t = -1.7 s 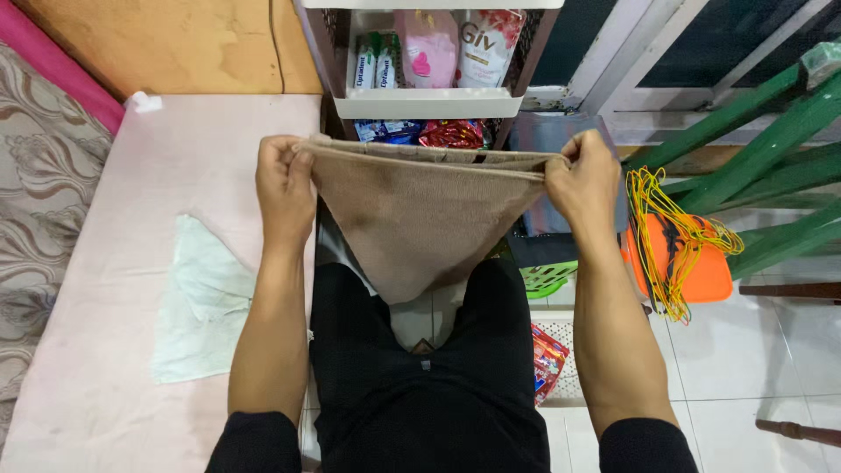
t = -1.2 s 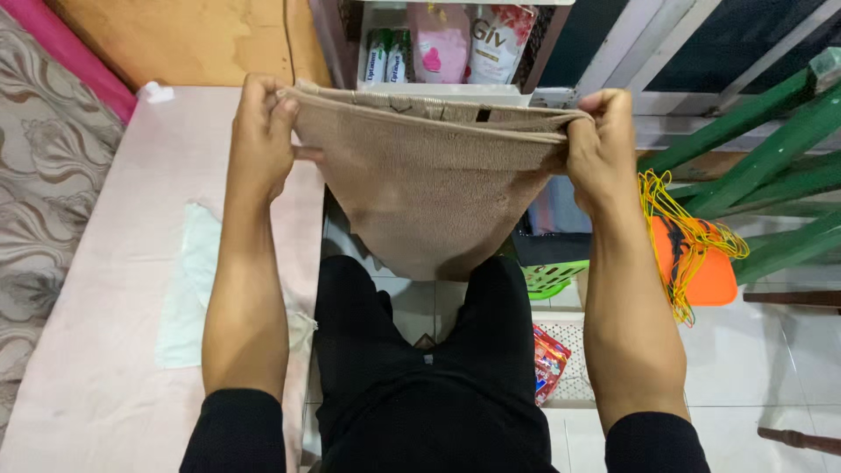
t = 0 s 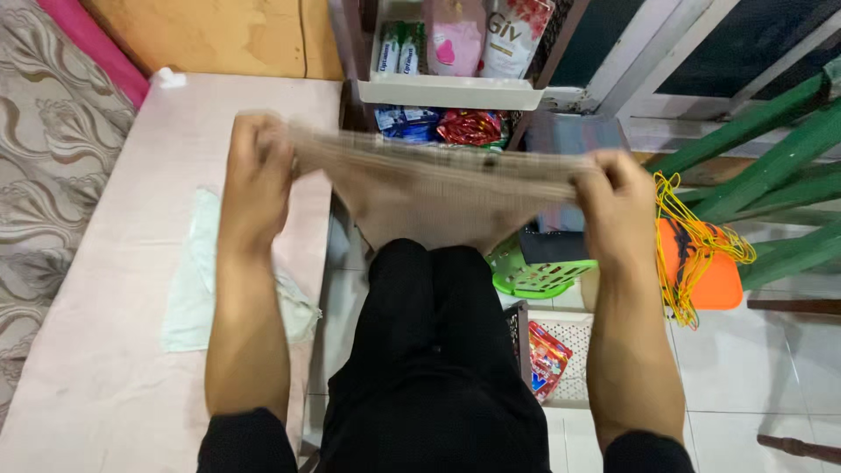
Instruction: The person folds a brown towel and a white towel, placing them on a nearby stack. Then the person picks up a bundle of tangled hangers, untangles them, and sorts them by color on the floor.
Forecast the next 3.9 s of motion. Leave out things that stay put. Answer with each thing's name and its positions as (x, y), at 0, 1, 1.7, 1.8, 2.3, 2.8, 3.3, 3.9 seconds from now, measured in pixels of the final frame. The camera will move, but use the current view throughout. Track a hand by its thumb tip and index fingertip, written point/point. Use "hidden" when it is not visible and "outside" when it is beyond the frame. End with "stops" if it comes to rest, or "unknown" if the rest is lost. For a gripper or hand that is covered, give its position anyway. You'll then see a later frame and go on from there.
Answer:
brown patterned towel: (431, 191) (435, 339) (433, 337) (431, 331) (443, 216) (451, 227) (439, 318) (446, 223)
left hand: (290, 144)/(285, 140) (382, 258)/(358, 254) (375, 254)/(352, 223) (376, 243)/(355, 204) (324, 137)/(326, 121) (337, 251)/(338, 246) (363, 341)/(362, 310) (349, 178)/(355, 161)
right hand: (581, 171)/(579, 172) (484, 266)/(504, 272) (495, 253)/(492, 249) (500, 244)/(496, 237) (593, 160)/(564, 152) (580, 277)/(582, 287) (517, 349)/(522, 327) (549, 198)/(547, 180)

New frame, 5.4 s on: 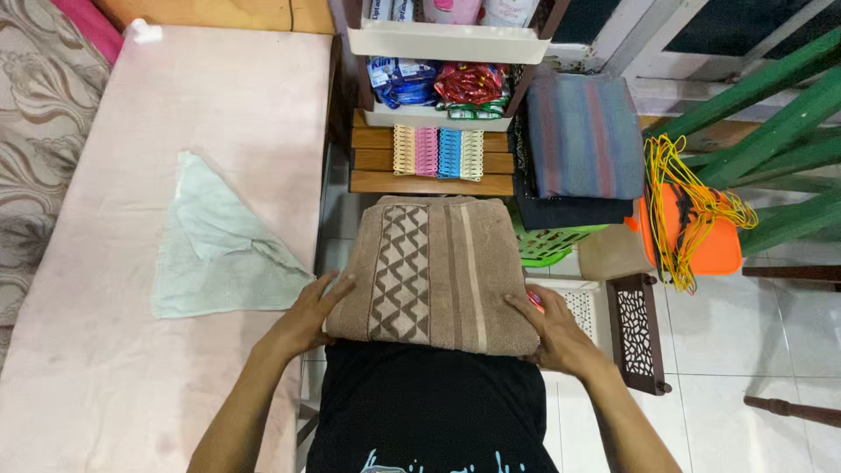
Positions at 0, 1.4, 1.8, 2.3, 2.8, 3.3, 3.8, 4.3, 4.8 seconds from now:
brown patterned towel: (434, 276) (439, 276) (440, 259) (438, 217) (435, 224) (431, 225) (449, 208) (560, 221) (596, 155)
left hand: (334, 345)/(357, 278) (338, 274)/(392, 273) (362, 257)/(379, 249) (360, 199)/(357, 207) (372, 208)/(360, 213) (368, 215)/(364, 217) (387, 173)/(382, 162) (524, 146)/(535, 114) (608, 58)/(622, 36)
right hand: (524, 362)/(503, 293) (534, 299)/(495, 281) (514, 282)/(509, 259) (514, 203)/(520, 211) (506, 209)/(514, 215) (498, 215)/(495, 219) (534, 221)/(526, 210) (617, 275)/(618, 252) (619, 209)/(626, 198)

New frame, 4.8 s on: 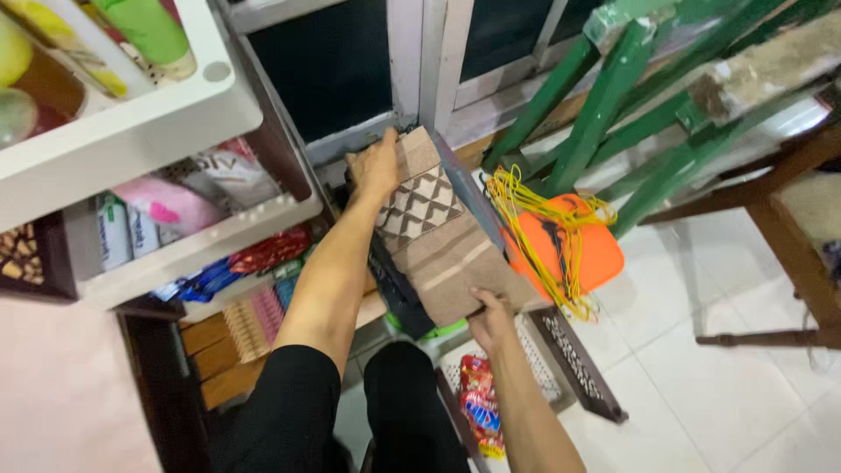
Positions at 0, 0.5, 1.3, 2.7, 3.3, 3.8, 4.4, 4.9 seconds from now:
brown patterned towel: (440, 230) (432, 217) (419, 203) stops
left hand: (391, 159)/(393, 134) (438, 222)/(431, 194) (423, 299)/(432, 271) outside outside outside outside outside
right hand: (474, 292)/(479, 271) (458, 263)/(466, 252) (455, 284)/(465, 280) outside outside/(125, 457) outside (102, 472)/(103, 451) (40, 461)/(18, 440)

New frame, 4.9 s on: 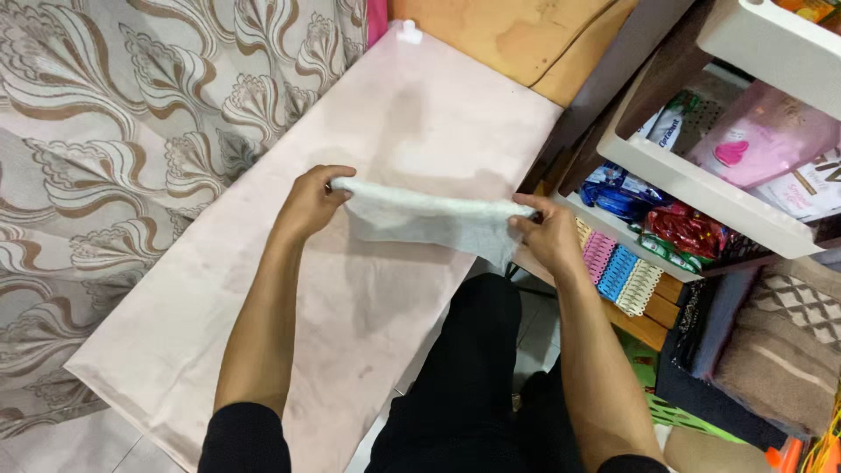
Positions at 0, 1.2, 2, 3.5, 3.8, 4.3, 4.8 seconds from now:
small white towel: (431, 221) (590, 339) (542, 357) (602, 340) (637, 323) (559, 384) (557, 377)
left hand: (349, 195)/(352, 174) (501, 316)/(511, 315) (491, 322)/(481, 314) (567, 305)/(587, 288) (601, 306)/(609, 290) (510, 417)/(514, 411) (526, 357)/(524, 348)
right hand: (512, 221)/(515, 199) (652, 424)/(660, 423) (604, 409)/(608, 424) (636, 359)/(626, 330) (682, 359)/(678, 337) outside/(570, 440) (595, 413)/(590, 417)

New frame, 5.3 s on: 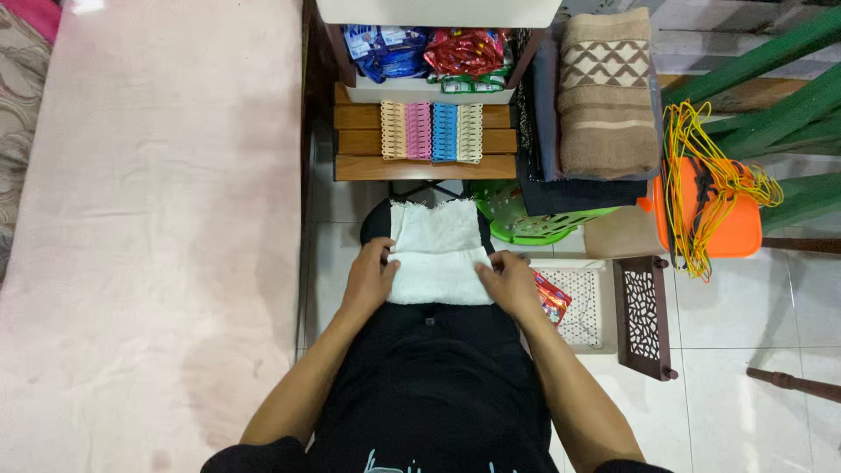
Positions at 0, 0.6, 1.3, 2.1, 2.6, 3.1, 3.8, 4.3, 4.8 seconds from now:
small white towel: (438, 255) (437, 251) (433, 221) (435, 221) (458, 178) (495, 167) (579, 166) (639, 92) (637, 100)
left hand: (399, 262)/(392, 242) (398, 299)/(412, 265) (396, 201)/(379, 193) (403, 243)/(413, 207) (411, 184)/(422, 156) (424, 153)/(475, 143) (556, 158)/(557, 121) (615, 72)/(604, 25) (605, 124)/(626, 93)
right hand: (476, 265)/(488, 261) (483, 301)/(471, 271) (473, 204)/(491, 188) (464, 256)/(453, 215) (484, 219)/(484, 192) (495, 237)/(496, 201) (579, 204)/(579, 193) (632, 140)/(633, 133) (622, 140)/(626, 144)

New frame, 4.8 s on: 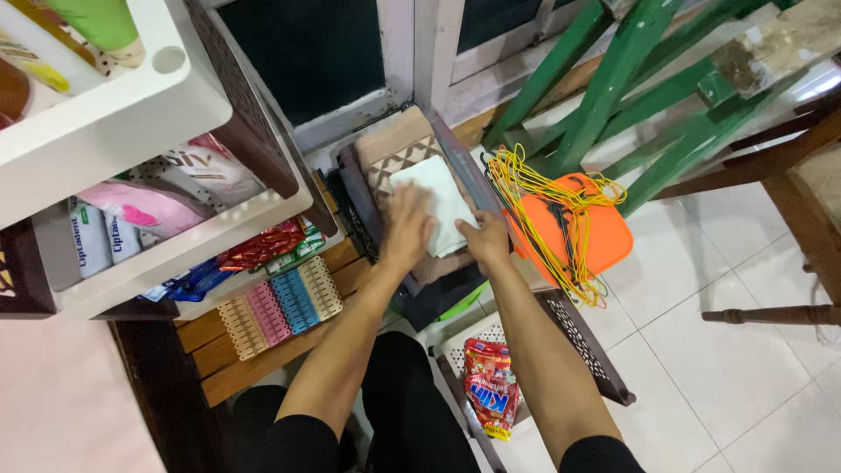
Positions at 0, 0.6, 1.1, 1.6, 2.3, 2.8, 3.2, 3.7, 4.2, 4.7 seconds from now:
bundle of mostly yellow wire hangers: (552, 215) (552, 215) (552, 215) (558, 210) (549, 216) (549, 217) (547, 221) (548, 223) (550, 221) (575, 240)
left hand: (432, 220)/(431, 192) (459, 243)/(457, 210) (456, 260)/(460, 226) (476, 307)/(481, 286) (496, 334)/(498, 314) (500, 330)/(502, 312) (502, 332)/(505, 314) (493, 335)/(496, 322) (504, 317)/(505, 295) (508, 314)/(499, 284)
right hand: (457, 223)/(466, 218) (468, 238)/(475, 218) (471, 261)/(483, 227) (555, 269)/(561, 260) (554, 264)/(582, 263) (553, 265)/(567, 268) (547, 270)/(559, 270) (546, 270)/(560, 272) (543, 268)/(554, 275) (557, 294)/(574, 298)

